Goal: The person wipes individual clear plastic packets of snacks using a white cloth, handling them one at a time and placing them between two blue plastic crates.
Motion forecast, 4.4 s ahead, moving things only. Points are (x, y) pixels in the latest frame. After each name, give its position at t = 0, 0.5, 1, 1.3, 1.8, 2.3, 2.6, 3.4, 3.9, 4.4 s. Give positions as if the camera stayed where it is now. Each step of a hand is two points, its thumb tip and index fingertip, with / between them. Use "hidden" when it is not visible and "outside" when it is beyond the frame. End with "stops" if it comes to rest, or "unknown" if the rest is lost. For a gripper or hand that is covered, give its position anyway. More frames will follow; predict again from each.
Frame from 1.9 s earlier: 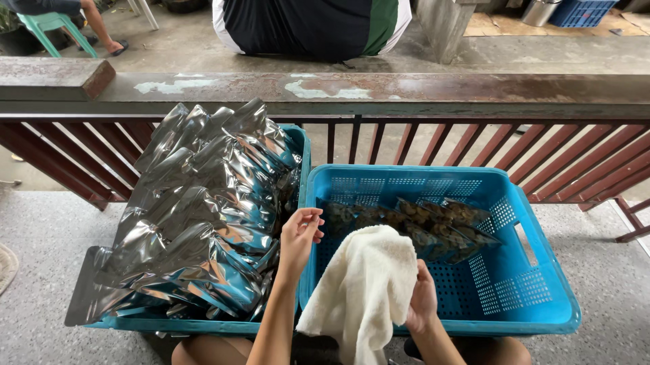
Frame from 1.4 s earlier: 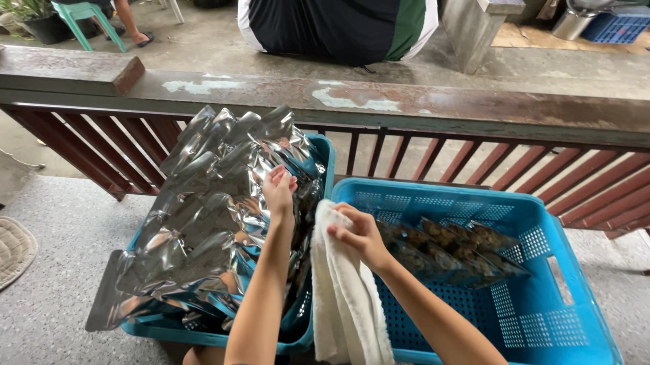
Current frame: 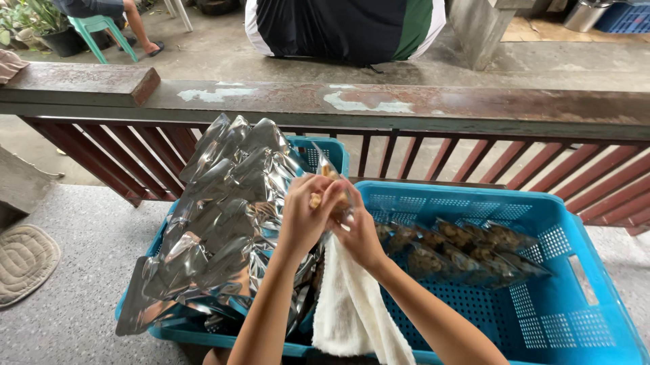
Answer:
white cloth: (352, 304) (378, 320) (396, 300) (484, 354) outside (454, 340) outside (470, 332) (450, 351) (449, 350)
clear and silver snack packet: (330, 193) (341, 315) (361, 346) (400, 363) (409, 357) (415, 345) (417, 345) (412, 345) (409, 351) (407, 355)
left hand: (344, 188)/(336, 188) (307, 250)/(316, 251) (355, 257)/(366, 263) (407, 284)/(415, 293) (418, 280)/(422, 292) (424, 270)/(416, 287) (441, 275)/(429, 287) (428, 286)/(426, 277) (424, 281)/(435, 285) (427, 274)/(429, 280)
right hand: (325, 220)/(342, 180) (381, 302)/(374, 280) (458, 324)/(447, 330) (521, 360)/(489, 345) outside/(467, 348) outside outside (527, 334)/(513, 303) (444, 296)/(445, 289) (443, 302)/(433, 292)

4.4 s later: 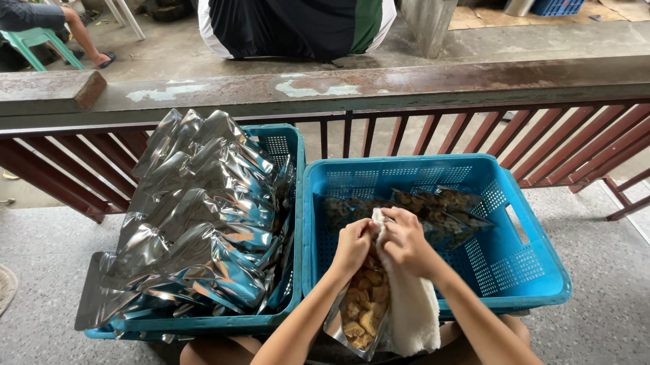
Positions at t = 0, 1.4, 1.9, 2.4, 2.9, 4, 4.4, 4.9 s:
white cloth: (411, 299) (415, 301) (417, 296) (416, 298) (417, 307) (421, 305) (406, 302) (385, 282)
clear and silver snack packet: (364, 299) (364, 297) (370, 297) (363, 312) (363, 306) (360, 290) (374, 270) (363, 263)
left hand: (373, 224)/(376, 230) (366, 228)/(375, 231) (368, 232)/(367, 236) (363, 248)/(374, 234) (363, 237)/(365, 237) (352, 222)/(350, 225) (394, 278)/(359, 245) (350, 319)/(362, 256)
right hand: (387, 245)/(380, 239) (390, 252)/(388, 248) (419, 246)/(417, 244) (375, 242)/(374, 233) (400, 262)/(395, 256) (400, 245)/(397, 244) (405, 250)/(395, 246) (370, 284)/(383, 233)

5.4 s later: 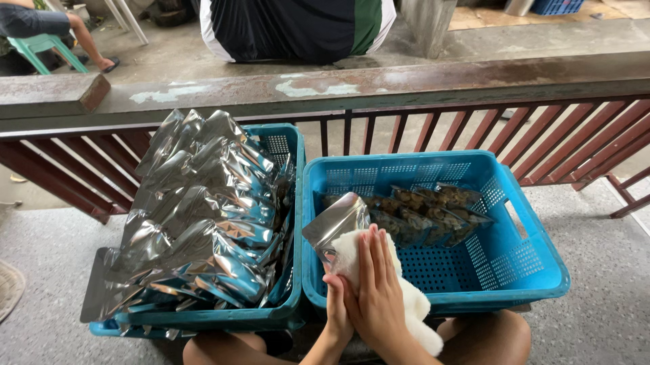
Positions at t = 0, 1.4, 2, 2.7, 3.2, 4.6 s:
white cloth: (381, 279) (384, 292) (387, 308) (369, 301) (360, 283) (367, 311)
clear and silver snack packet: (343, 243) (321, 237) (366, 239) (355, 246) (347, 228) (290, 230)
left hand: (321, 278)/(346, 242) (303, 244)/(307, 220) (326, 237)/(318, 218) (311, 267)/(360, 251) (311, 242)/(348, 225) (243, 228)/(266, 200)
right hand: (335, 279)/(369, 235) (357, 299)/(381, 258) (382, 308)/(410, 283) (352, 255)/(387, 218) (339, 288)/(338, 256) (363, 299)/(356, 268)

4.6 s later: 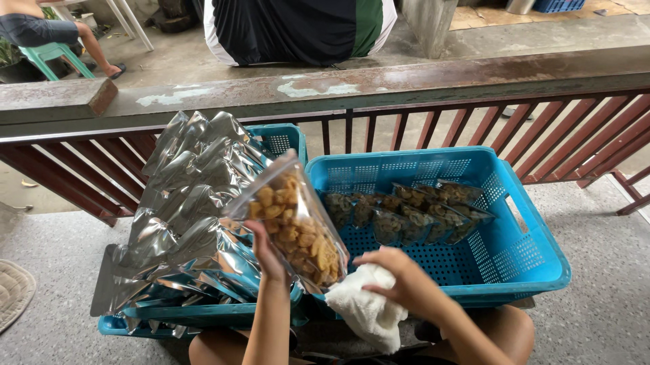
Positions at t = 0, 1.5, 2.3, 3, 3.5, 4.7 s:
white cloth: (368, 306) (371, 298) (371, 298) (373, 284) (371, 287) (388, 287)
clear and silver snack packet: (291, 225) (368, 220) (353, 221) stops
clear and silver snack packet: hidden hidden (227, 212) (227, 212) (208, 235) (233, 246)
left hand: (246, 222)/(267, 196) (363, 211)/(362, 205) (361, 202)/(344, 180) (231, 221)/(196, 209) (213, 234)/(212, 229) (230, 223)/(229, 215)
right hand: (363, 292)/(356, 261) (384, 220)/(383, 214) (388, 227)/(407, 245) (398, 239)/(391, 247) (392, 251)/(387, 245) (409, 242)/(401, 246)

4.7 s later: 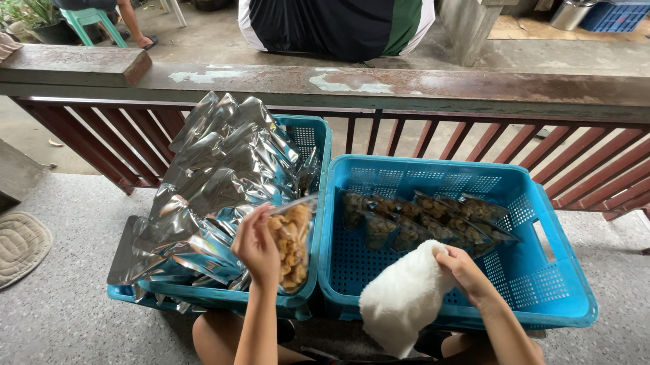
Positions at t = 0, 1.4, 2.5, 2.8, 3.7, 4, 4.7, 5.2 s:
white cloth: (406, 296) (425, 304) (420, 314) (420, 319) (426, 313) (427, 307) (423, 316) (420, 310)
clear and silver snack packet: (287, 243) (381, 303) (384, 301) (386, 309) (388, 304) (386, 306) (380, 307) (374, 301)
left hand: (262, 212)/(262, 205) (394, 230)/(393, 225) (386, 230)/(387, 236) (401, 236)/(386, 239) (386, 235)/(391, 237) (391, 236)/(398, 247) (389, 237)/(397, 242) (393, 242)/(391, 247)
right hand: (436, 254)/(427, 257) (404, 262)/(401, 231) (413, 255)/(411, 247) (406, 259)/(406, 250) (400, 247)/(407, 242) (405, 248)/(403, 246) (413, 261)/(409, 249) (406, 242)/(401, 244)

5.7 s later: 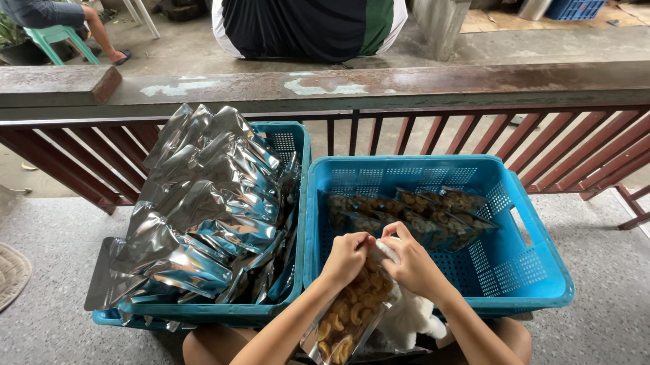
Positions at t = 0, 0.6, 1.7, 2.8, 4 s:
white cloth: (408, 309) (407, 310) (425, 299) (413, 299) (394, 275)
left hand: (366, 242)/(371, 243) (367, 230)/(369, 239) (370, 245)/(375, 238) (359, 242)/(365, 238) (395, 298)/(381, 238)
right hand: (384, 260)/(378, 247) (395, 259)/(388, 255) (387, 248)/(385, 246) (383, 253)/(379, 253) (408, 264)/(404, 238)

